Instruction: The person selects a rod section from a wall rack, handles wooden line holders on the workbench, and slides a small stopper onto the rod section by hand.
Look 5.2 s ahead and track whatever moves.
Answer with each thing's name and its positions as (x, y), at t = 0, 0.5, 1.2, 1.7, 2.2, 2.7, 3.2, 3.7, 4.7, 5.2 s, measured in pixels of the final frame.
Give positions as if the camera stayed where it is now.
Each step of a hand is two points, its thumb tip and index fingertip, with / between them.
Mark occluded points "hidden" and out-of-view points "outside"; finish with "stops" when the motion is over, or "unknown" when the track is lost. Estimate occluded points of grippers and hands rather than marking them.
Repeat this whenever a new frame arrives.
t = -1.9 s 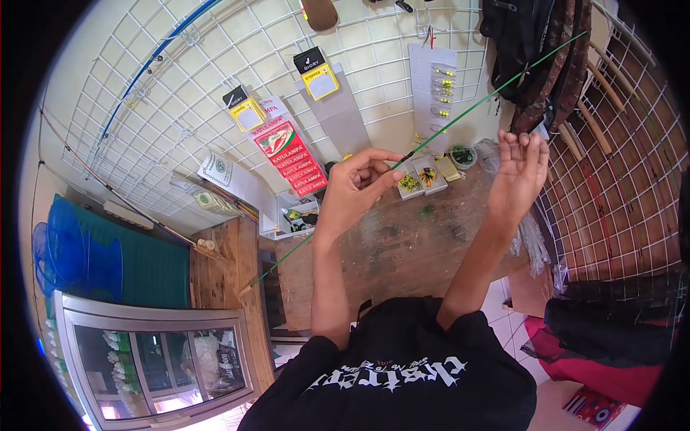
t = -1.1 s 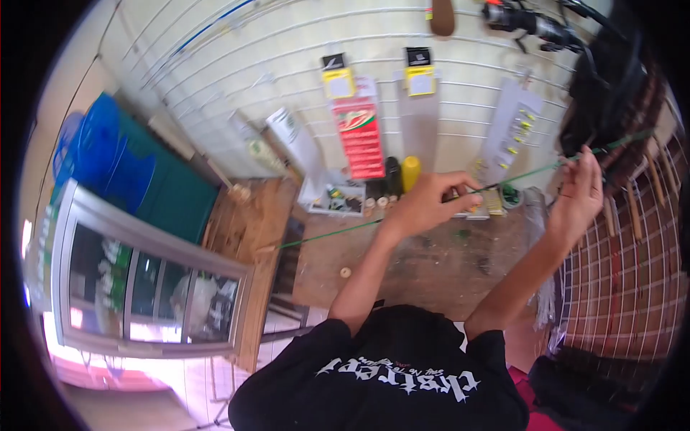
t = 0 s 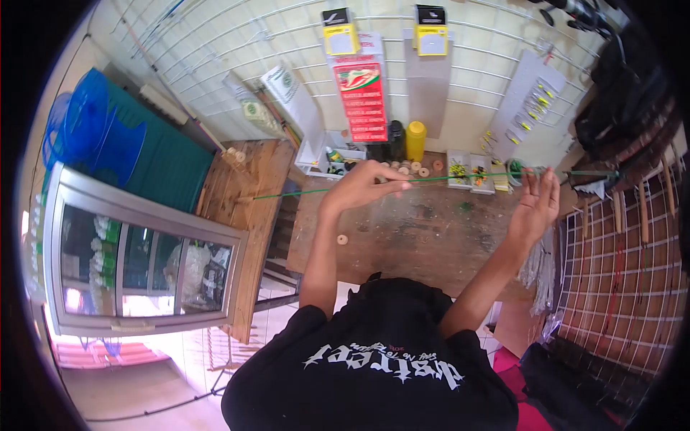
thin green fishing rod: (415, 180) (447, 174) (449, 164) (490, 166) (520, 165) (522, 169) (521, 178) (521, 181) (538, 176) (542, 177)
left hand: (406, 186)/(408, 184) (398, 184)/(402, 177) (360, 184)/(364, 155) (487, 172)/(489, 151) (489, 169)/(491, 166) (494, 171)/(492, 171) (494, 179)/(492, 178) stops
right hand: (549, 178)/(547, 172) (537, 178)/(535, 174) (504, 161)/(498, 157) (502, 169)/(502, 164) (513, 175)/(521, 165) (522, 179)/(534, 185) (525, 183)/(532, 180) (531, 186)/(530, 179) (616, 186)/(618, 178) (623, 185)/(624, 180)

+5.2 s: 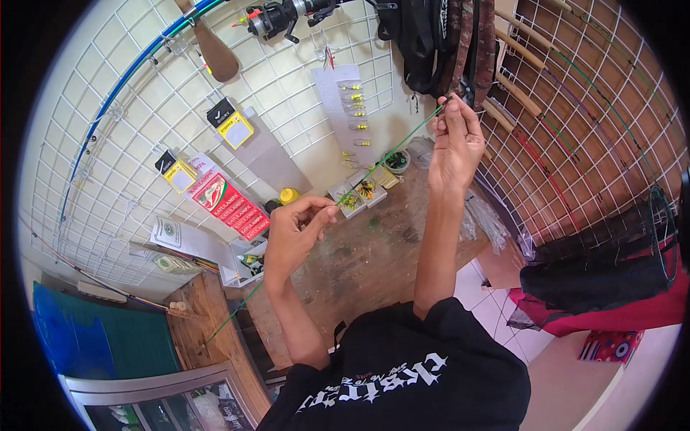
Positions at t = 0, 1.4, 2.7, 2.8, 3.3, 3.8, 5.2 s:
thin green fishing rod: (369, 172) (371, 180) (361, 176) (361, 175) (363, 174) (359, 180) (344, 166)
left hand: (332, 209)/(334, 209) (343, 210)/(349, 208) (334, 202)/(339, 200) (334, 202)/(338, 200) (335, 202)/(339, 200) (336, 202)/(340, 200) (326, 188)/(328, 185)
right hand: (452, 105)/(453, 97) (458, 102)/(455, 95) (450, 110)/(452, 104) (447, 109)/(449, 103) (441, 110)/(444, 104) (446, 107)/(446, 100) (543, 134)/(542, 127)

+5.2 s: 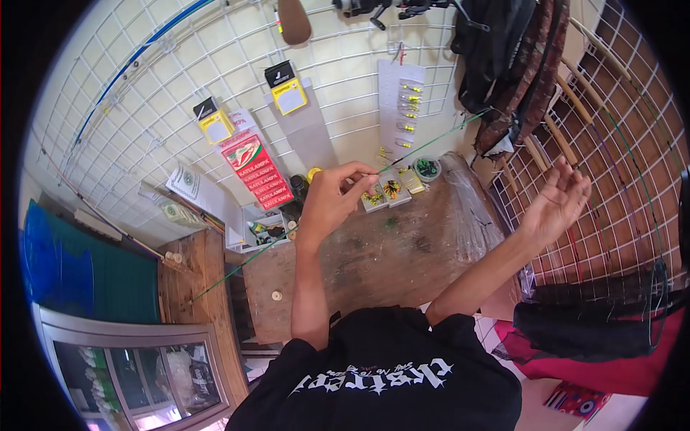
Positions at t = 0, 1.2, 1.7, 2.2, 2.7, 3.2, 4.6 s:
thin green fishing rod: (395, 163) (354, 206) (342, 218) (313, 231) (307, 209) (316, 173) (322, 221)
small round wooden line holder: (276, 295) (276, 295) (276, 295) (276, 295) (281, 291) (284, 293) (304, 298)
left hand: (373, 179)/(374, 177) (347, 218)/(344, 210) (339, 227)/(336, 220) (246, 289)/(235, 291) (282, 290)/(275, 289) (286, 290)/(279, 295) (305, 302)/(293, 296)
right hand: (581, 186)/(581, 180) (363, 240)/(361, 234) (357, 214)/(357, 210) (356, 202)/(356, 198) (356, 169)/(358, 166) (374, 115)/(374, 110) (419, 153)/(418, 151)

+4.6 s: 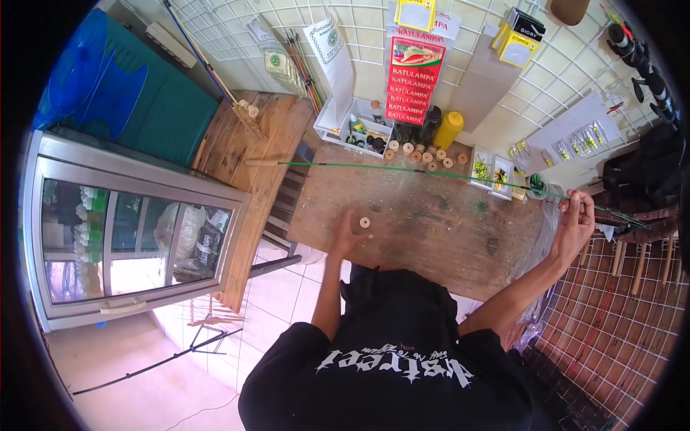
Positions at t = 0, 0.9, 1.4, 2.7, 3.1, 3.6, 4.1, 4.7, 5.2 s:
thin green fishing rod: (453, 176) (444, 185) (443, 185) (443, 184) (453, 184) (454, 193) (439, 195) (522, 218) (574, 234)
small pink stopper: hidden hidden hidden hidden hidden hidden (341, 111) (492, 200) (556, 244)
left hand: (363, 226)/(355, 214) (336, 128)/(334, 127) (339, 135)/(335, 132) (328, 120)/(328, 118) (329, 118)/(330, 115) (330, 121)/(329, 117) (338, 112)/(339, 107) (496, 215)/(485, 193) (554, 249)/(560, 234)
right hand: (576, 197)/(576, 193) (579, 207)/(579, 204) (584, 206)/(584, 203) (586, 208)/(587, 204) (586, 212)/(586, 208) (585, 224)/(587, 220) (583, 232)/(584, 229) (585, 237)/(586, 234) (579, 241)/(587, 230)

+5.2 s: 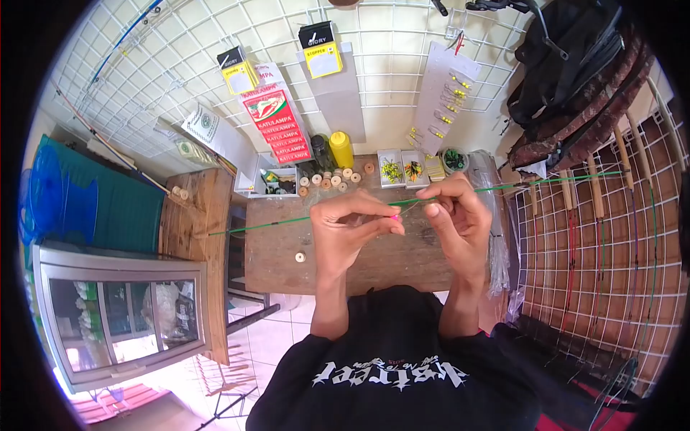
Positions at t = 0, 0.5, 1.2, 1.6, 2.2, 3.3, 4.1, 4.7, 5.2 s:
thin green fishing rod: (410, 200) (413, 209) (403, 204) (398, 204) (402, 211) (399, 221) (404, 220) stops
left hand: (397, 224)/(393, 207) (406, 230)/(400, 209) (397, 229)/(390, 220) (387, 215)/(381, 207) (397, 224)/(389, 212) (393, 227)/(389, 216) (397, 235)/(390, 217) stops
right hand: (425, 204)/(426, 188) (418, 216)/(422, 209) (420, 198)/(425, 196) (414, 204)/(417, 189) (408, 218)/(408, 203) (405, 230)/(406, 212) (406, 229)/(407, 214) (410, 228)/(410, 216) (411, 231)/(413, 219)

